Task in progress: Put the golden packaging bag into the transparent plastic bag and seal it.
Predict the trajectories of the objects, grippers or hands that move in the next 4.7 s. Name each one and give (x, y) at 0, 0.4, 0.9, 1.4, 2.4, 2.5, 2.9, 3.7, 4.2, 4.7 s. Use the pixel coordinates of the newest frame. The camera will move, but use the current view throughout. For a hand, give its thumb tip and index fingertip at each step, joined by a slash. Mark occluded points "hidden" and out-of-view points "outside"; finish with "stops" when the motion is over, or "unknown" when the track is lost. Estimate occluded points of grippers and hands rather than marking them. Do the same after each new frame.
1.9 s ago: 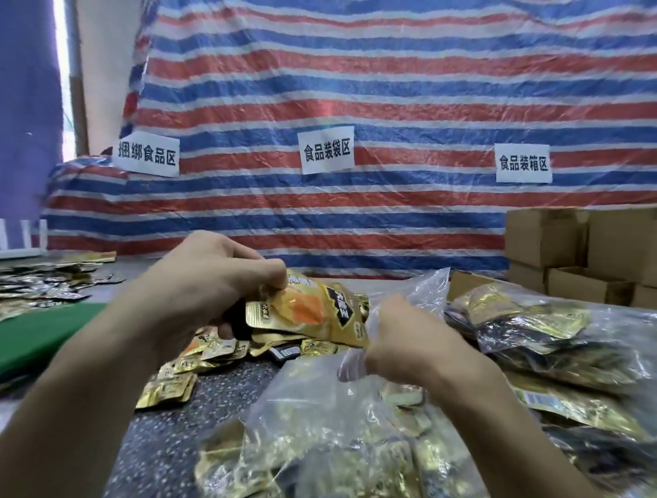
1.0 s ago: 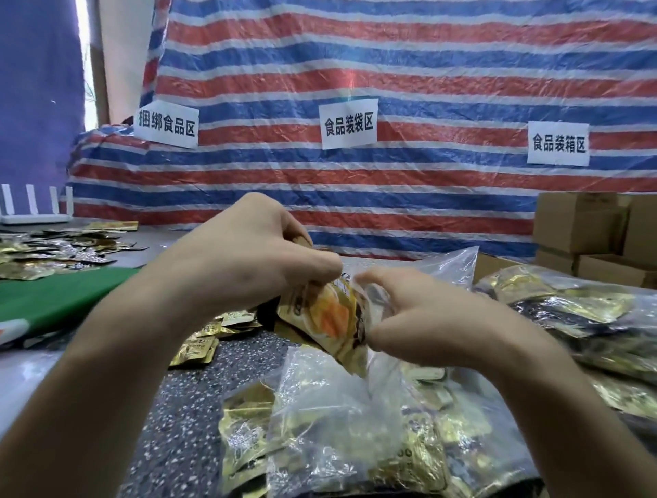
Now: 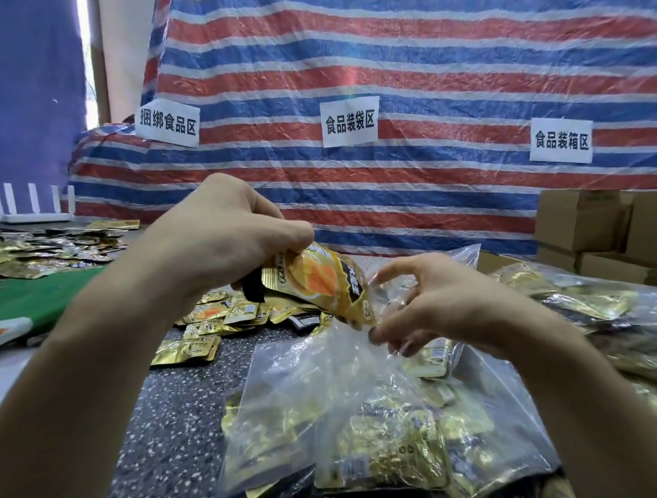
gold and orange snack packets: (313, 279) (317, 284) (339, 312) (333, 309) (369, 366) (369, 372) (359, 410) (340, 408) (334, 403) (336, 416)
clear zip bag: (318, 395) (323, 402) (320, 400) (339, 397) (369, 361) (377, 356) (380, 363) (350, 367) (336, 363) (351, 372)
golden snack packet: (187, 350) (187, 350) (187, 350) (187, 350) (187, 350) (187, 350) (177, 346) (272, 205) (340, 265) (384, 418)
left hand: (320, 239)/(307, 261) (323, 245)/(311, 263) (344, 260)/(317, 279) (341, 267)/(320, 293) (344, 248)/(355, 284) (329, 234)/(342, 271) (213, 357)/(209, 336) (227, 167)/(243, 196) (362, 221)/(346, 256) (365, 307)/(333, 303)
right hand: (377, 353)/(364, 290) (332, 361)/(330, 266) (373, 378)/(332, 289) (354, 353)/(327, 275) (393, 303)/(382, 268) (403, 270)/(376, 250) (410, 252)/(376, 246) (389, 260)/(365, 252) (366, 258)/(351, 240) (375, 275)/(351, 256)

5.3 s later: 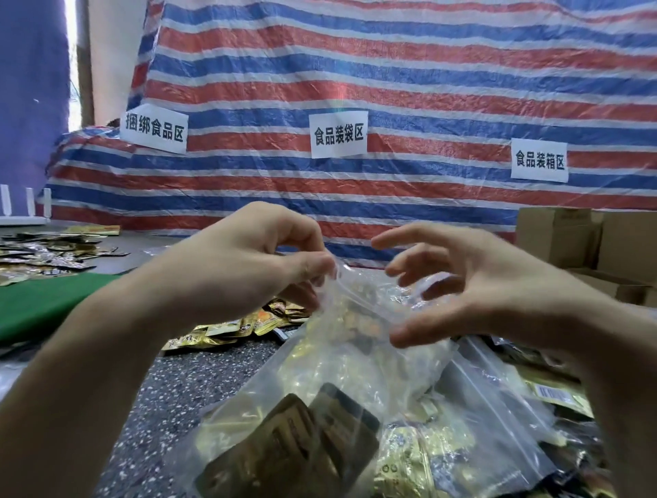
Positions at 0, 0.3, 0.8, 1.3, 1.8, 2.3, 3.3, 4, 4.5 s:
gold and orange snack packets: (269, 457) (289, 458) (336, 473) (330, 472) (324, 473) (325, 471) (326, 468) (332, 463) (335, 462)
clear zip bag: (313, 395) (323, 393) (343, 399) (329, 395) (325, 399) (324, 403) (335, 399) (344, 395) (350, 397)
golden snack packet: (344, 426) (356, 419) (385, 429) (368, 422) (368, 423) (374, 422) (378, 419) stops
left hand: (335, 264)/(327, 291) (321, 271)/(319, 288) (269, 305)/(269, 305) (254, 311)/(271, 286) (386, 307)/(386, 316) (383, 308)/(378, 313) (355, 311)/(354, 314) (349, 314)/(343, 314) (350, 315)/(343, 312)
right hand: (394, 361)/(364, 259) (400, 381)/(388, 363) (422, 314)/(413, 327) (421, 315)/(423, 318) (390, 311)/(393, 310) (378, 310)/(380, 311) (361, 313)/(374, 317) (367, 306)/(374, 320) (353, 302)/(355, 311)

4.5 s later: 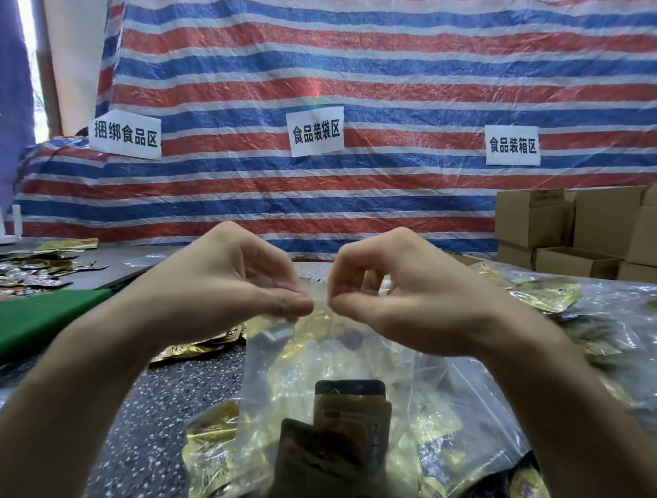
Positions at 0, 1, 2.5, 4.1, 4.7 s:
gold and orange snack packets: (316, 462) (316, 471) (387, 497) outside outside
clear zip bag: (328, 395) (334, 399) (370, 432) (345, 495) (345, 495)
golden snack packet: (352, 416) (351, 424) (331, 483) outside outside
left hand: (322, 314)/(317, 312) (325, 291)/(318, 323) (352, 319)/(353, 315) (44, 426)/outside (95, 291)/(111, 279)
right hand: (328, 300)/(330, 309) (316, 304)/(318, 316) (395, 304)/(416, 298) (291, 383)/(300, 390) (257, 303)/(273, 354)

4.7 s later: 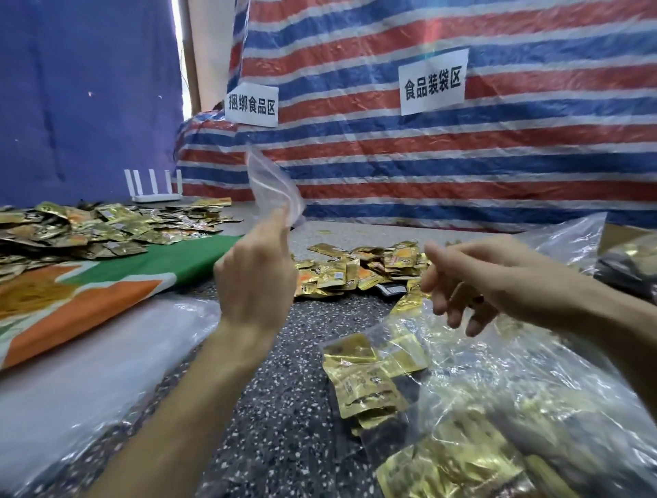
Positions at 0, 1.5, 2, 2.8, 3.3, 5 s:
clear zip bag with red line: (272, 200) (374, 320) (411, 307) (394, 308) (408, 307) (404, 281)
golden snack packet: hidden hidden hidden (328, 274) (343, 267) (401, 220)
left hand: (276, 227)/(285, 218) (348, 272)/(346, 288) (386, 279)/(373, 292) (344, 284)/(339, 270) (326, 261)/(325, 254) (439, 188)/(437, 188)
right hand: (424, 242)/(421, 295) (432, 302)/(424, 316) (488, 317)/(483, 320) (464, 310)/(440, 314) (460, 310)/(452, 320) (440, 278)/(433, 271)

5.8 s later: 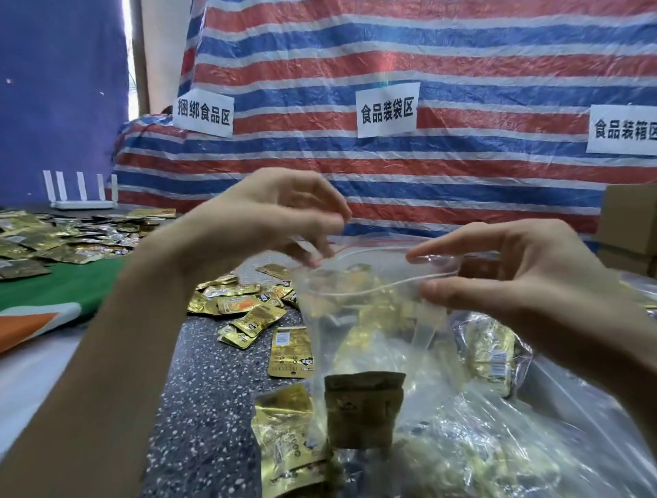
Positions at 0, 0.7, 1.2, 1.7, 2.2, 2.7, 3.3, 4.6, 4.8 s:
clear zip bag with red line: (375, 349) (367, 350) (367, 347) (366, 350) (378, 366) (386, 352) (360, 325) (336, 382) (338, 382)
golden snack packet: (363, 411) (363, 421) (361, 420) (356, 405) (359, 410) (377, 426) (318, 398) (295, 429) (294, 429)
small golden snack packets: (251, 323) (256, 313) (280, 194) (369, 202) (383, 293) (404, 372) (382, 352) (364, 432) (367, 431)
left hand: (340, 235)/(345, 226) (251, 324)/(255, 323) (272, 196)/(251, 170) (401, 247)/(418, 157) (385, 303)/(419, 244) (376, 295)/(347, 295) (300, 199)/(292, 218) (408, 303)/(409, 297) (409, 299)/(407, 303)
right hand: (419, 300)/(401, 250) (416, 308)/(398, 274) (413, 306)/(399, 274) (413, 288)/(408, 250) (408, 292)/(398, 241) (426, 277)/(424, 244) (486, 249)/(453, 219) (406, 300)/(404, 304) (405, 289)/(405, 305)

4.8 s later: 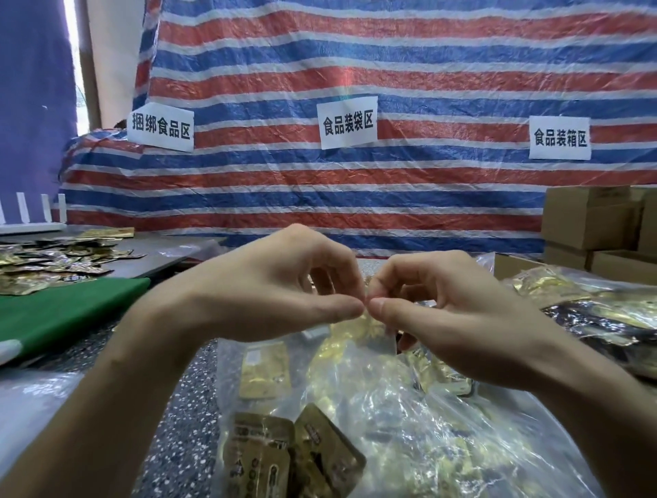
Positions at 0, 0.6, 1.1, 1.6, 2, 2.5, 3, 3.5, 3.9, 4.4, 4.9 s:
clear zip bag with red line: (303, 400) (288, 392) (308, 392) (320, 392) (323, 394) (323, 393) (340, 379) (349, 388) (345, 383) (352, 389) (346, 378)
golden snack packet: (259, 456) (249, 455) (264, 448) (273, 446) (274, 448) (273, 448) (291, 440) (313, 440) (315, 437) stops
small golden snack packets: (328, 450) (319, 439) (335, 436) (343, 442) (347, 445) (346, 446) (367, 441) (386, 446) stops
left hand: (368, 311)/(367, 314) (361, 303)/(350, 308) (351, 301)/(342, 309) (355, 326)/(346, 333) (361, 324)/(356, 328) (367, 315)/(349, 319) (318, 302)/(301, 308) (342, 315)/(338, 310) (310, 300)/(307, 298) (334, 311)/(330, 311) (302, 290)/(290, 291)
right hand: (363, 302)/(365, 317) (360, 299)/(359, 310) (357, 302)/(361, 310) (362, 318)/(360, 323) (375, 312)/(385, 328) (362, 311)/(370, 326) (375, 311)/(389, 323) (345, 325)/(347, 314) (355, 318)/(363, 325) (336, 305)/(339, 308) (364, 305)/(376, 321)

